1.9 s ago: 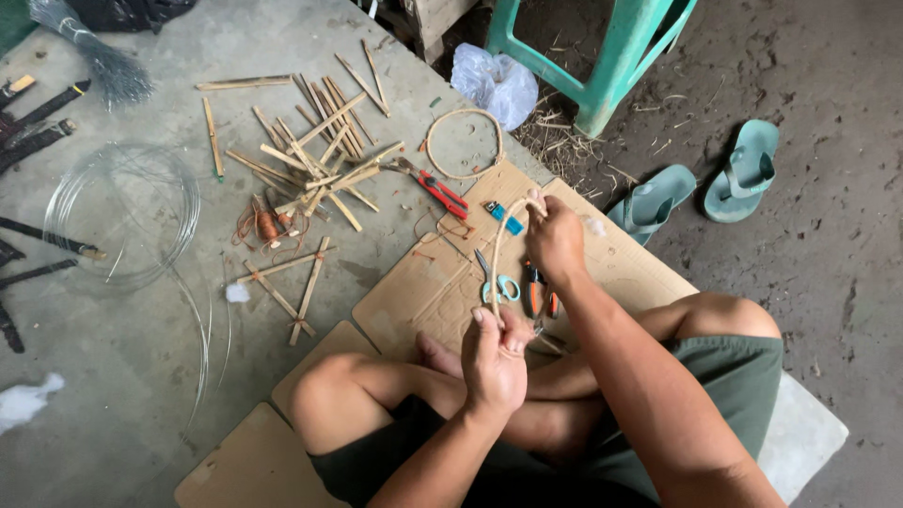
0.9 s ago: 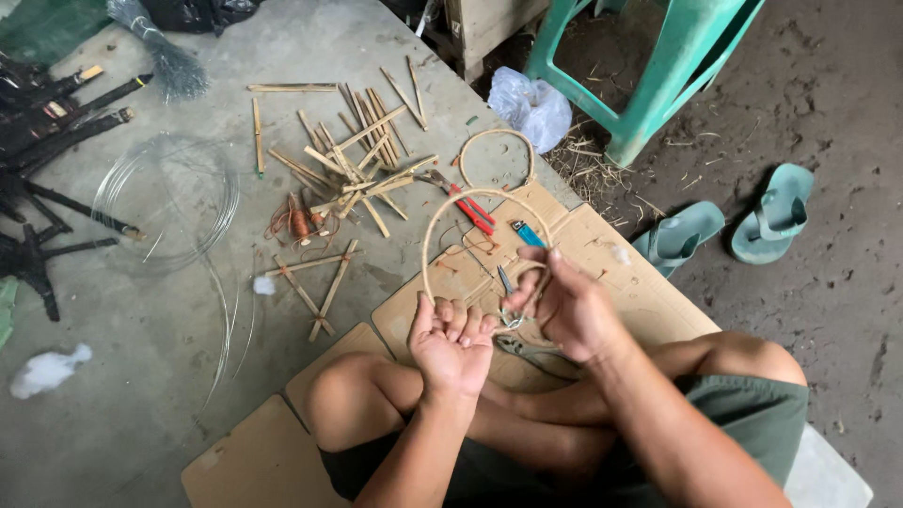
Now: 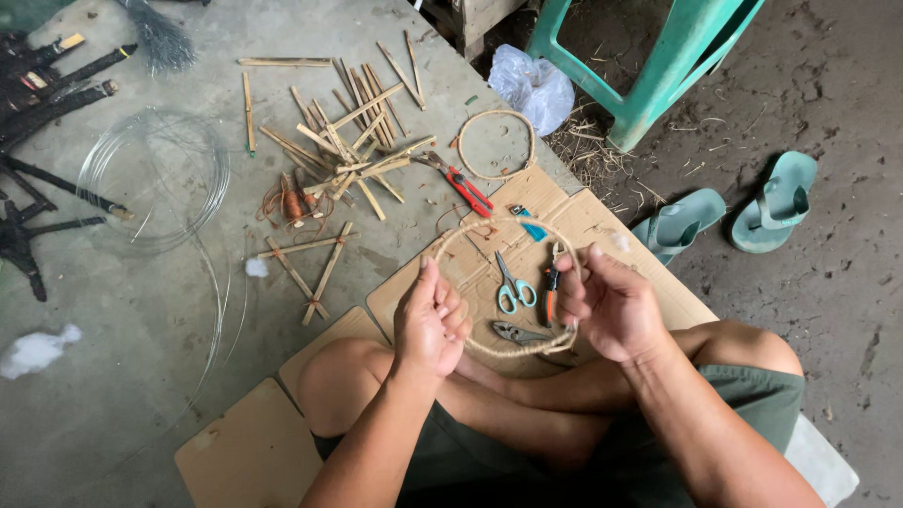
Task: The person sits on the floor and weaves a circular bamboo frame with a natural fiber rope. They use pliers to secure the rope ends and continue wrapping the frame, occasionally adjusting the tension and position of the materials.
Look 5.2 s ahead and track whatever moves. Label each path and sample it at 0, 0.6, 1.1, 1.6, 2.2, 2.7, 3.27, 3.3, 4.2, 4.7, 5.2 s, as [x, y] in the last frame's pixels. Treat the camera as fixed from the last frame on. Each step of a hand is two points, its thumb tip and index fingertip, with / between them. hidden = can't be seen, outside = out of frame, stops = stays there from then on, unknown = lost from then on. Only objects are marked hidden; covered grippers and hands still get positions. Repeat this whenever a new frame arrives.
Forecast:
rope-wrapped bamboo hoop: [505, 286] [515, 296] [494, 262] [510, 334] [550, 320] [560, 320] [560, 319] [557, 321] [534, 289] [537, 288] [520, 279]
left hand: [422, 263]/[436, 302] [443, 266]/[464, 284] [404, 268]/[431, 276] [487, 289]/[493, 300] [493, 286]/[496, 326] [498, 303]/[505, 339] [504, 316]/[511, 349] [500, 316]/[509, 349] [469, 295]/[477, 351] [468, 290]/[487, 339] [440, 278]/[463, 293]
right hand: [597, 256]/[569, 273] [588, 257]/[589, 282] [593, 248]/[558, 252] [547, 287]/[535, 284] [562, 258]/[552, 217] [561, 255]/[557, 242] [562, 257]/[561, 219] [562, 256]/[560, 219] [578, 226]/[579, 247] [570, 226]/[569, 248] [599, 227]/[570, 235]

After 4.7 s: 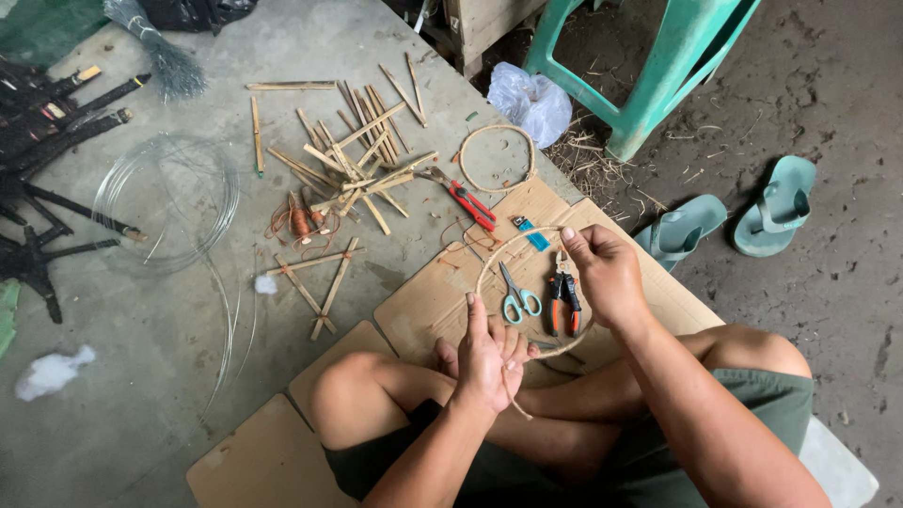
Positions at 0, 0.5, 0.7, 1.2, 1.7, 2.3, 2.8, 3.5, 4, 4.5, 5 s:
rope-wrapped bamboo hoop: [535, 292] [518, 283] [514, 274] [514, 258] [522, 289] [505, 291] [527, 298] [576, 330] [575, 341] [551, 318] [514, 288]
left hand: [467, 296]/[487, 344] [440, 285]/[462, 299] [436, 283]/[459, 307] [430, 270]/[460, 279] [448, 282]/[464, 301] [439, 281]/[463, 305] [429, 301]/[462, 308] [535, 308]/[538, 349] [534, 319]/[539, 363] [487, 308]/[496, 353] [437, 268]/[467, 279]
right hand: [565, 231]/[565, 252] [593, 230]/[565, 239] [590, 247]/[575, 264] [593, 242]/[577, 262] [558, 215]/[559, 249] [518, 230]/[534, 253] [563, 260]/[550, 257] [568, 275]/[565, 262] [565, 275]/[564, 267] [557, 274]/[551, 227] [573, 246]/[558, 268]

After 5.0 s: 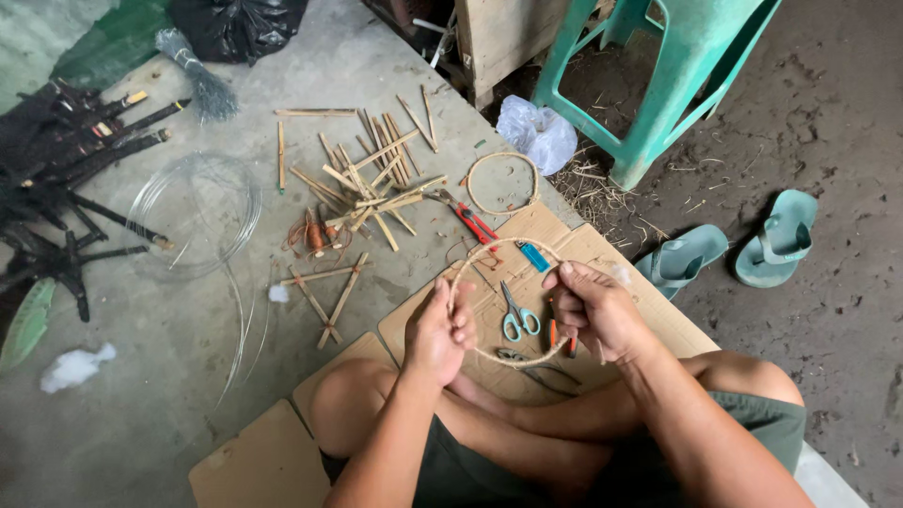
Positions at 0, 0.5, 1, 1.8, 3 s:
rope-wrapped bamboo hoop: [512, 302] [509, 294] [508, 255] [509, 257] [515, 196]
left hand: [441, 281]/[468, 292] [441, 265]/[456, 286] [435, 269]/[458, 276] [426, 257]/[448, 276] [514, 292]/[524, 296]
right hand: [569, 265]/[555, 285] [562, 264]/[551, 276] [582, 271]/[566, 273] [594, 254]/[575, 276] [535, 177]/[550, 171]

